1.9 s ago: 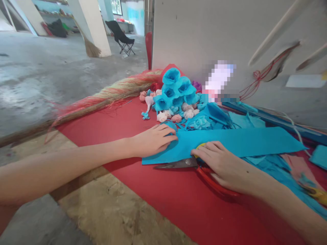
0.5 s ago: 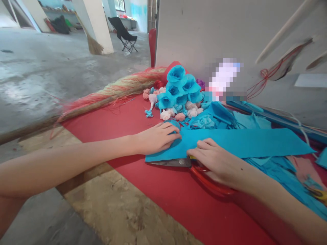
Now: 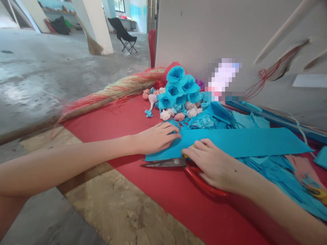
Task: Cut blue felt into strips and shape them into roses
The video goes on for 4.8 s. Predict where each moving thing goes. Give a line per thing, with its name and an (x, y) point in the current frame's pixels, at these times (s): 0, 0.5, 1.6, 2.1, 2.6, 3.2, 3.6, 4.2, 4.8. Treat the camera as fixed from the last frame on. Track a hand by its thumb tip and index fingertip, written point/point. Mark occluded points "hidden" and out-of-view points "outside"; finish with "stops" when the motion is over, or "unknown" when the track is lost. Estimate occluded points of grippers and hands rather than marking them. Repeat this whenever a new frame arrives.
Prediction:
scissors with red and yellow handles: (186, 162) (192, 174) (247, 195) stops
blue felt sheet: (228, 142) (228, 142) (220, 145) (223, 144) (228, 144) (248, 161) (225, 155) (221, 159) (219, 161)
left hand: (174, 142)/(180, 138) (174, 142)/(180, 139) (167, 158)/(189, 164) (161, 158)/(185, 164) (161, 154)/(182, 157) (181, 192)/(194, 194) (179, 196)/(172, 193) (182, 190)/(180, 179) (178, 184)/(174, 180)
right hand: (197, 164)/(185, 160) (204, 168)/(189, 166) (292, 138)/(298, 137) (294, 132)/(299, 133) (318, 123)/(316, 129) outside/(322, 98) (201, 173)/(192, 175) (204, 184)/(188, 182) (181, 199)/(175, 190)

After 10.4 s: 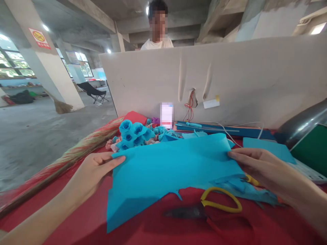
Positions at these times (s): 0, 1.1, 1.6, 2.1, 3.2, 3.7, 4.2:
blue felt sheet: (166, 170) (151, 192) (145, 211) (151, 214) (153, 200) (159, 200) (163, 211)
right hand: (225, 157)/(229, 161) (206, 168)/(200, 164) (193, 181)/(185, 173) (190, 188)/(181, 181) (204, 196)/(211, 217) (204, 175)/(199, 188) (207, 178)/(202, 193)

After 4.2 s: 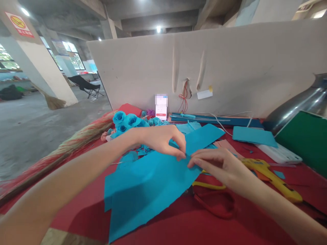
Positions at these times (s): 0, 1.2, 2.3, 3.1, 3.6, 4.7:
blue felt sheet: (152, 187) (154, 188) (184, 181) (189, 183) (175, 191) (165, 223)
left hand: (185, 158)/(179, 165) (191, 159)/(193, 154) (185, 178)/(189, 172) (178, 198)/(175, 152) (158, 225)/(164, 229) (130, 232)/(141, 233)
right hand: (192, 159)/(188, 171) (196, 155)/(194, 170) (220, 127)/(203, 128) (203, 135)/(198, 134) (192, 148)/(188, 147) outside

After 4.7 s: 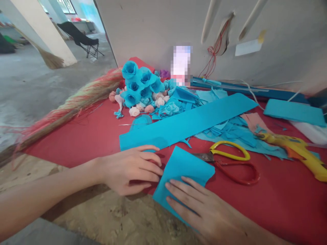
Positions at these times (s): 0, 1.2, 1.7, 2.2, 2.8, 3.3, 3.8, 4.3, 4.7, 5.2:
left hand: (151, 184)/(161, 186) (151, 181)/(161, 186) (151, 180)/(162, 187) (151, 180)/(162, 186) (151, 180)/(163, 185) (173, 209)/(190, 179) (178, 223)/(193, 186) (178, 220)/(192, 190) (179, 220)/(193, 188) (178, 222)/(194, 187)
right hand: (186, 214)/(166, 201) (189, 212)/(167, 200) (188, 214)/(167, 200) (187, 213)/(168, 197) outside/(168, 199) outside/(167, 194) (205, 233)/(193, 219) (219, 239)/(213, 244) (219, 234)/(202, 227) (218, 235)/(201, 229)

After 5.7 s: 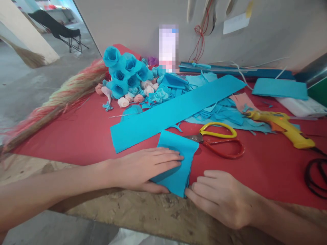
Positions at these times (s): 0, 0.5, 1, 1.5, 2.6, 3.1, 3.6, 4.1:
scissors with red and yellow handles: (202, 137) (202, 137) (202, 137) (202, 137) (200, 133) (210, 120) (213, 114) (214, 113)
left hand: (168, 191)/(183, 164) (170, 188)/(184, 163) (169, 191)/(183, 165) (174, 178)/(181, 169) (176, 174)/(188, 162) (177, 175)/(191, 153) (174, 174)/(185, 144) (175, 176)/(185, 143)
right hand: (202, 200)/(189, 197) (201, 200)/(188, 197) (197, 198)/(189, 198) (189, 190)/(181, 190) (234, 143)/(208, 126) (228, 132)/(216, 118) (230, 126)/(221, 115) (191, 148)/(187, 137)

